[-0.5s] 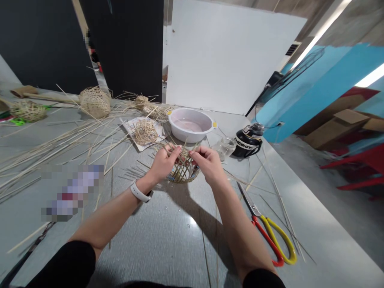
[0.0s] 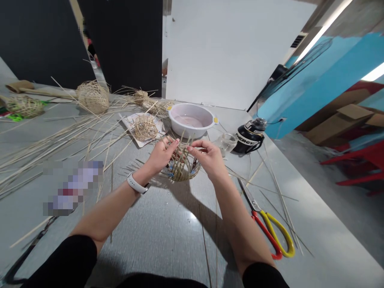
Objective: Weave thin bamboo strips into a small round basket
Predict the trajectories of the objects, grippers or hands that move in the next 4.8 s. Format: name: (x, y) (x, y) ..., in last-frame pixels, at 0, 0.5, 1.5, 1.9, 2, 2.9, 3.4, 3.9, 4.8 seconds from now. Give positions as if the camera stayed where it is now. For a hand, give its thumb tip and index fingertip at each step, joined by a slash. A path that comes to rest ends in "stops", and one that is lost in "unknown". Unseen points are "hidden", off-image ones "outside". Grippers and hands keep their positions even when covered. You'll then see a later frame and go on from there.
partly woven bamboo basket with clips: (182, 162) (182, 162) (181, 165) (182, 163) (181, 160) (180, 162) (179, 168) stops
left hand: (183, 140)/(178, 145) (186, 140)/(180, 149) (183, 141)/(177, 148) (182, 140)/(179, 149) (181, 139)/(178, 148) (183, 143)/(177, 148) (188, 149)/(182, 157) (188, 157)/(184, 160) (189, 155)/(187, 152)
right hand: (188, 147)/(190, 149) (187, 149)/(188, 152) (188, 149)/(188, 151) (188, 146)/(190, 151) (189, 145)/(190, 150) (190, 144)/(191, 148) (183, 160)/(183, 157) (180, 163)/(187, 166) (179, 159)/(185, 161)

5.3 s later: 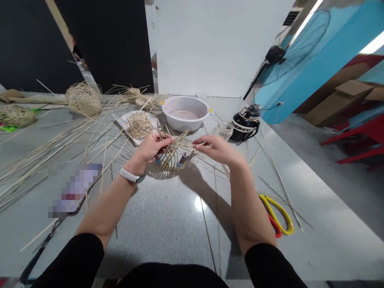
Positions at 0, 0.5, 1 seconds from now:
left hand: (175, 139)/(172, 140) (170, 137)/(167, 137) (168, 135)/(166, 136)
right hand: (193, 146)/(191, 145) (179, 153)/(178, 154) (177, 150)/(180, 153)

